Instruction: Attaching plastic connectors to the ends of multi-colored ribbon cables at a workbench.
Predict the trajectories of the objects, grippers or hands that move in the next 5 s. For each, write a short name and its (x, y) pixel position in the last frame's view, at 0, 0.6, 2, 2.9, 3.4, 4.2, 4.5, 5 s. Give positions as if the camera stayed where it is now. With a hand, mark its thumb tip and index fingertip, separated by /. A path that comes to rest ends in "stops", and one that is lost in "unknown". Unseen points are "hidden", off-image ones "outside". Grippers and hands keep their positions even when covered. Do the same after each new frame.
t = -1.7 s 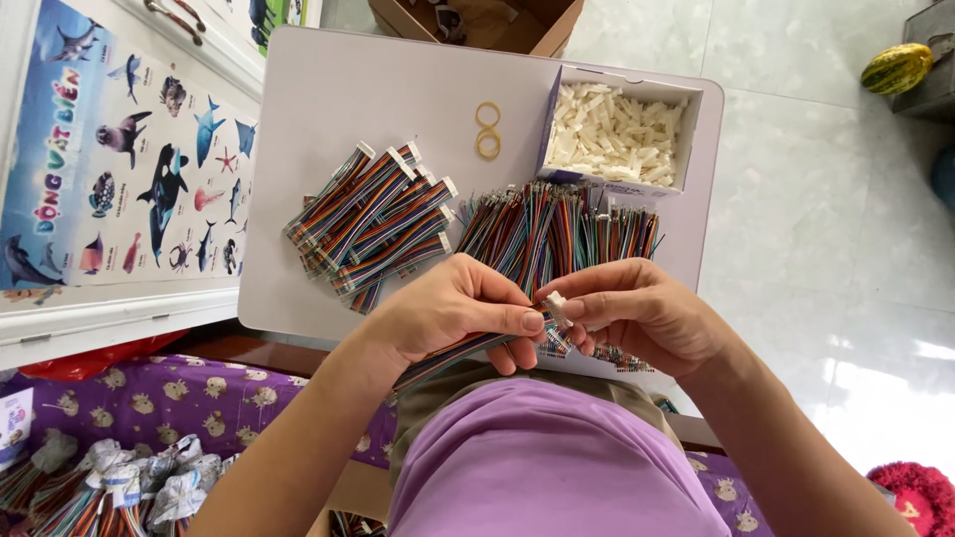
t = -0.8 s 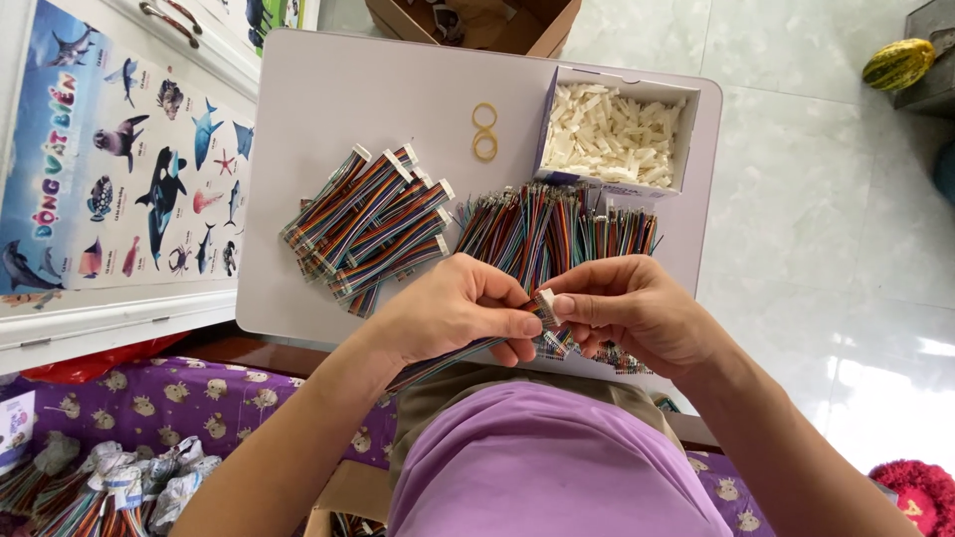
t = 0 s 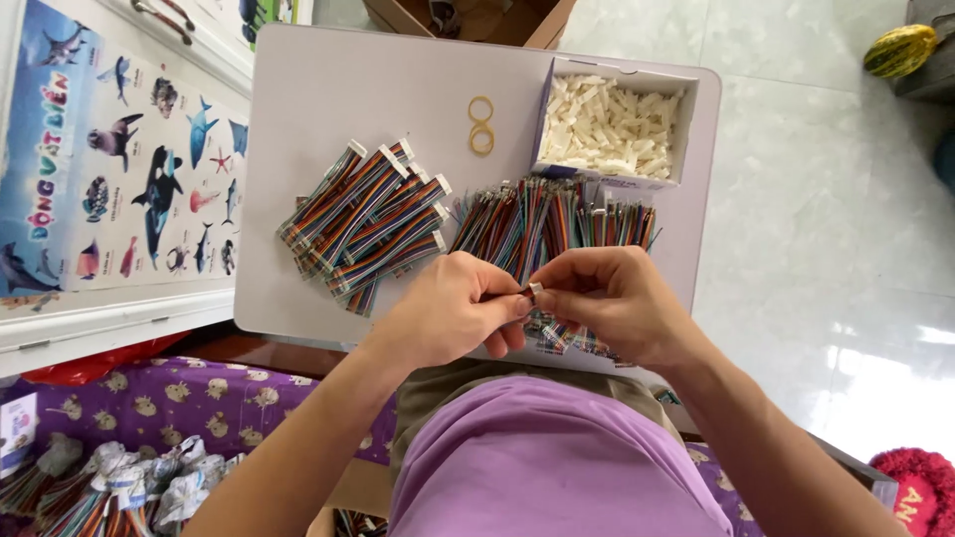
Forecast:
multi-colored ribbon cable: (485, 310) (496, 280) (346, 199) stops
multi-colored ribbon cable: hidden hidden (574, 229) (512, 286) (516, 330) (503, 324) (493, 313) (489, 341)
white plastic connector: (536, 289) (534, 260) (406, 168) stops
white plastic connector: hidden hidden hidden hidden hidden hidden (592, 271) (566, 269)
left hand: (527, 304)/(524, 328) (523, 283)/(506, 295) (547, 307)/(545, 268) (496, 205)/(516, 202) (559, 289)/(562, 291) (538, 268)/(554, 280) (527, 263)/(541, 266) (534, 297)/(545, 307)
right hand: (540, 298)/(534, 293) (546, 266)/(539, 258) (563, 310)/(579, 348) (530, 354)/(525, 378) (559, 239)/(546, 262) (567, 236)/(536, 252) (592, 243)/(565, 206) (581, 267)/(549, 223)

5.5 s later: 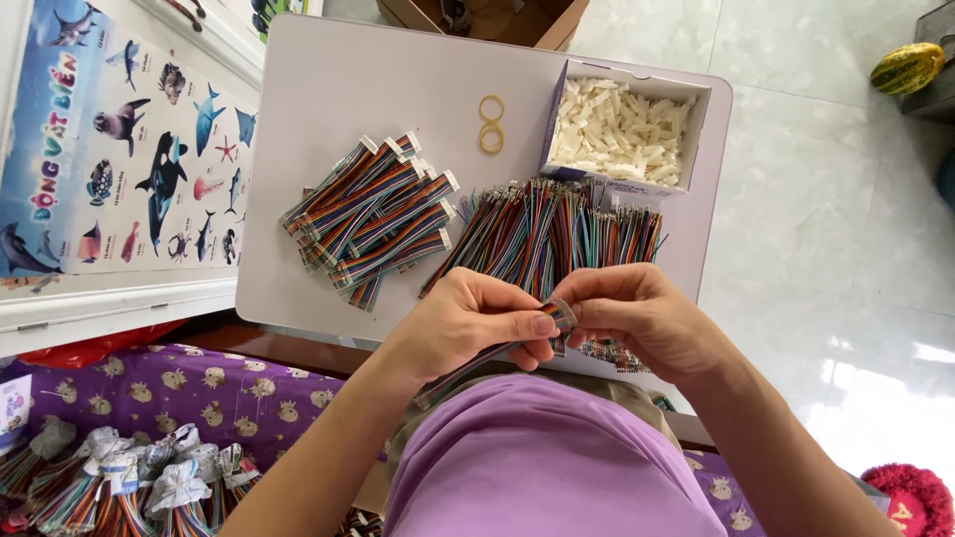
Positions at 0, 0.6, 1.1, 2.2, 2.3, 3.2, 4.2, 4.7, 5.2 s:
multi-colored ribbon cable: (485, 355) (468, 346) (467, 342) (482, 325) (485, 313) hidden (357, 203) stops
multi-colored ribbon cable: hidden hidden hidden hidden hidden hidden (497, 223) (515, 233) (527, 225)
white plastic connector: (566, 310) (561, 313) (554, 304) (531, 311) (528, 293) hidden hidden hidden hidden
handful of white plastic connectors: hidden hidden hidden hidden hidden hidden (637, 133) (654, 164) (550, 268)
left hand: (543, 319)/(552, 326) (534, 321)/(534, 336) (536, 317)/(535, 330) (522, 322)/(519, 335) (522, 307)/(516, 327) (416, 202)/(396, 171) (457, 259)/(466, 235) (490, 278)/(497, 269) (521, 253)/(509, 193)
right hand: (571, 310)/(551, 306) (576, 302)/(554, 299) (577, 298)/(553, 289) (535, 316)/(531, 315) (537, 308)/(530, 307) (580, 158)/(597, 130) (652, 84)/(636, 88) (684, 127)/(659, 114) (543, 239)/(529, 261)

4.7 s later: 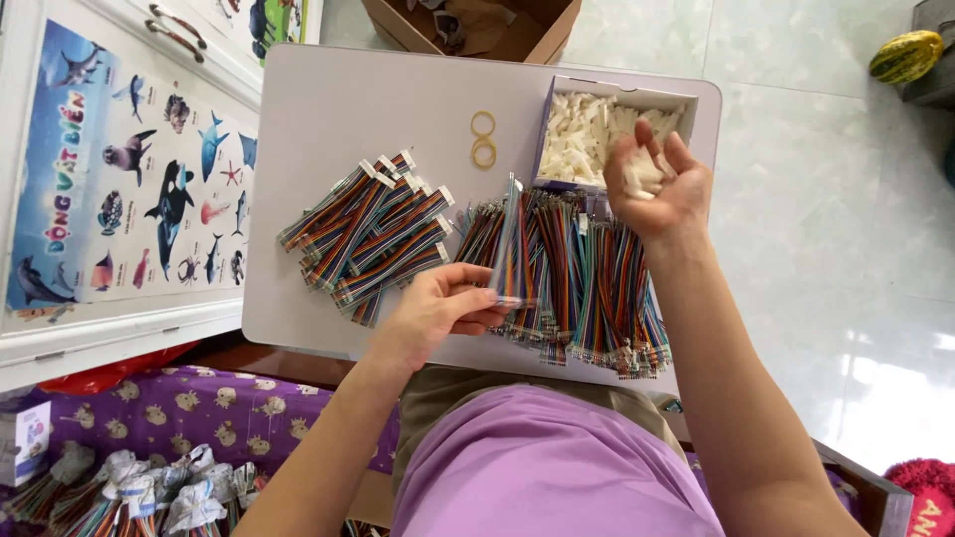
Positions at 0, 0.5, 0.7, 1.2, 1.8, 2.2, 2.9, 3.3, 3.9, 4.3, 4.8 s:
multi-colored ribbon cable: (509, 246) (520, 238) (543, 246) (552, 254) (516, 292) (515, 337) (502, 330) (494, 344) (481, 343) (452, 347) (449, 347)
handful of white plastic connectors: (643, 172) (545, 279) (548, 290) (557, 319) (567, 355) (607, 291) (599, 287) (583, 300) (573, 336) (587, 330) (593, 329)
white plastic connector: hidden hidden hidden hidden hidden hidden hidden (552, 272) (527, 288) (539, 304) (537, 302)
left hand: (486, 291)/(494, 281) (514, 267)/(498, 209) (528, 296)/(508, 242) (546, 315)/(567, 298) (523, 267)/(538, 268) (552, 282)/(562, 286) (541, 282)/(556, 290) (534, 304)/(546, 310) (525, 305)/(538, 308) (519, 316)/(523, 331) (514, 316)/(518, 331)
right hand: (671, 133)/(645, 123) (537, 250)/(525, 272) (546, 291)/(547, 317) (548, 331)/(548, 345) (530, 372)/(546, 387) (589, 252)/(555, 263) (563, 258)/(544, 269) (573, 268)/(532, 247) (550, 287)/(537, 303) (558, 292)/(542, 299) (559, 296)/(544, 291)

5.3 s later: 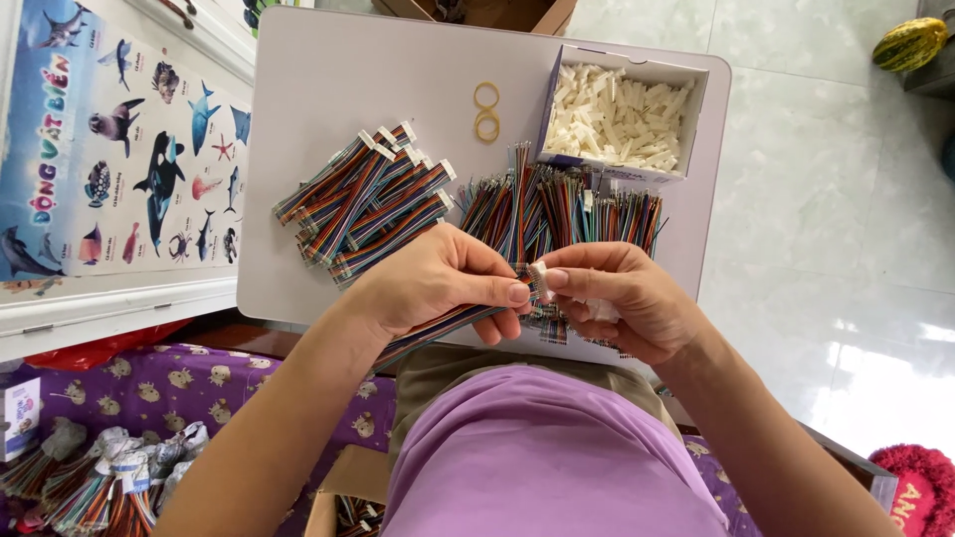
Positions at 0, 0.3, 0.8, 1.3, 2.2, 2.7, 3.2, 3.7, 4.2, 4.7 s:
multi-colored ribbon cable: (452, 319) (453, 317) (467, 303) (476, 303) (513, 288) (500, 272) (498, 269) (340, 183) stops
multi-colored ribbon cable: hidden hidden hidden hidden hidden hidden hidden hidden (523, 226) (510, 263)
handful of white plastic connectors: (600, 309) (600, 294) (591, 274) (588, 276) (608, 279) (595, 286) (617, 266) (638, 249) (572, 303) (610, 364)
white plastic connector: (540, 279) (540, 279) (533, 266) (533, 277) (549, 254) (541, 251) (531, 247) (399, 161) stops
left hand: (521, 289)/(522, 305) (522, 290)/(521, 305) (531, 282)/(527, 296) (521, 290)/(516, 310) (531, 260)/(526, 279) (531, 271)/(524, 288) (523, 266)/(507, 275) (518, 277)/(517, 220) (511, 252)/(502, 242) (458, 215)/(513, 244)
right hand: (559, 271)/(544, 269) (553, 280)/(540, 272) (539, 274)/(533, 274) (536, 283)/(531, 275) (559, 262)/(549, 257) (550, 261)/(541, 256) (544, 256)/(535, 251) (623, 189)/(595, 206) (537, 262)/(535, 275) (561, 318)/(558, 345)

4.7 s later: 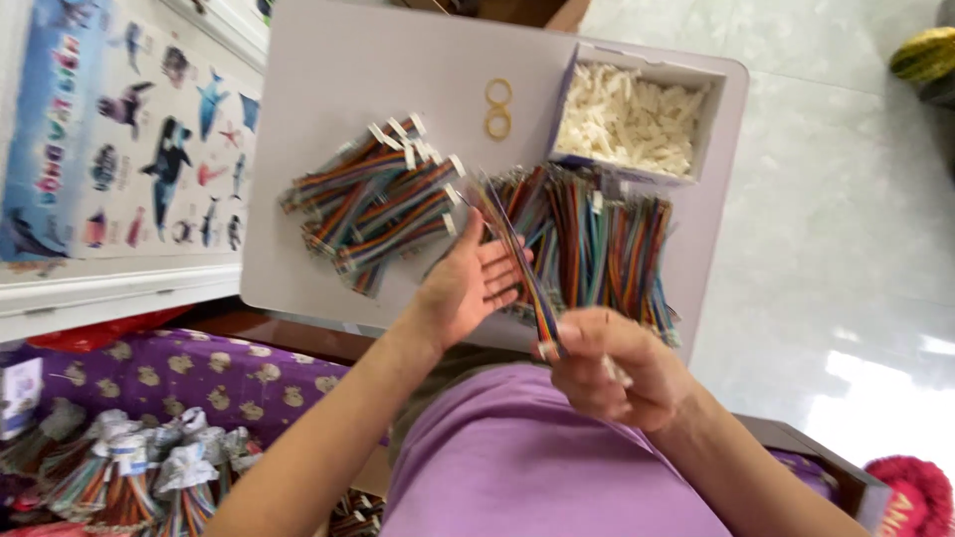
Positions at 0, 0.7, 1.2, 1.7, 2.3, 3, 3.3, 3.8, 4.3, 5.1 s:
multi-colored ribbon cable: (518, 265) (515, 213) (502, 262) (520, 327) (515, 306) (506, 322) (500, 318) (503, 330) (482, 338) (474, 331)
handful of white plastic connectors: (615, 371) hidden hidden (622, 300) (615, 307) (597, 298) (602, 301) (600, 313) (619, 319) (623, 323)
white plastic connector: hidden hidden hidden hidden hidden (578, 265) (562, 257) (558, 270) (565, 292) (561, 296)
left hand: (467, 215)/(520, 245) (539, 284)/(560, 277) (486, 183)/(508, 175) (566, 279)/(574, 290) (555, 269)/(567, 278) (540, 289)/(555, 300) (531, 281)/(547, 295) (553, 298)/(564, 310) (539, 308)/(539, 326) (539, 307)/(535, 324)
right hand: (567, 323)/(563, 351) (549, 305)/(546, 321) (556, 323)/(541, 335) (575, 250)/(555, 261) (585, 241)/(563, 250) (584, 265)/(570, 246) (583, 257)/(556, 244) (578, 278)/(539, 252) (585, 286)/(567, 282) (584, 295)/(568, 286)

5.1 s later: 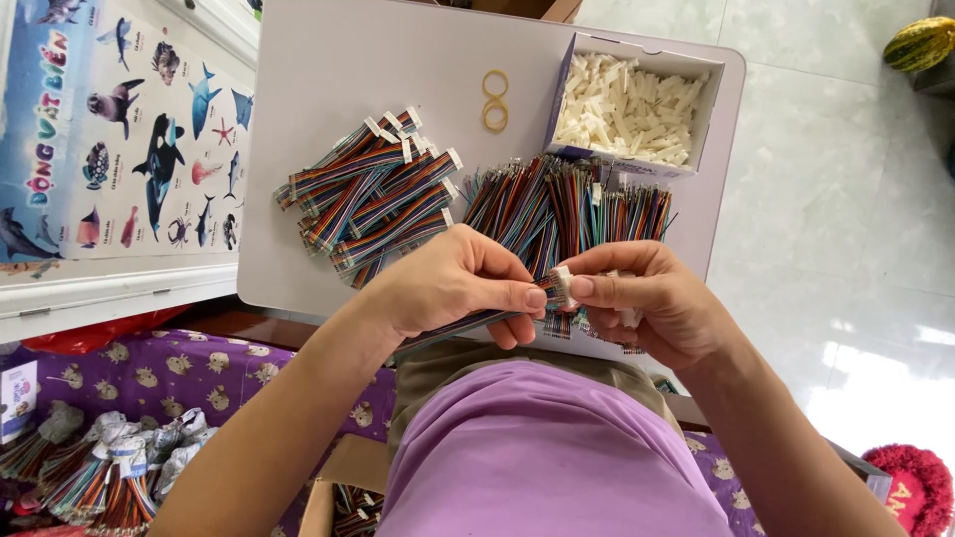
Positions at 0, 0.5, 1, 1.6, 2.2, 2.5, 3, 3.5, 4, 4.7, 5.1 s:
multi-colored ribbon cable: (475, 321) (485, 316) (499, 309) (515, 269) (373, 194) stops
multi-colored ribbon cable: hidden hidden hidden hidden hidden (543, 242) (573, 263) (541, 219) (532, 225) (545, 291) (536, 299)
handful of white plastic connectors: (624, 310) (618, 277) (611, 282) (641, 262) (669, 244) (640, 282) (646, 374) hidden hidden hidden hidden
white plastic connector: (561, 283) (561, 272) (557, 280) (558, 251) (430, 157) stops
left hand: (540, 296)/(536, 313) (547, 292)/(541, 306) (540, 290)/(535, 314) (540, 277)/(525, 294) (496, 248)/(477, 198) (536, 302)/(542, 283) (521, 248)/(546, 267) (560, 263)/(559, 258) (551, 240)/(572, 239) (573, 258)/(587, 262) (574, 266)/(584, 274)
right hand: (584, 282)/(568, 274) (568, 280)/(560, 276) (559, 288)/(557, 281) (563, 264)/(555, 259) (672, 179)/(641, 194) (618, 230)/(598, 262) (586, 323)/(610, 345) (589, 292)/(593, 328) (568, 312)/(571, 333) (619, 250)/(583, 256) (590, 209)/(562, 233)

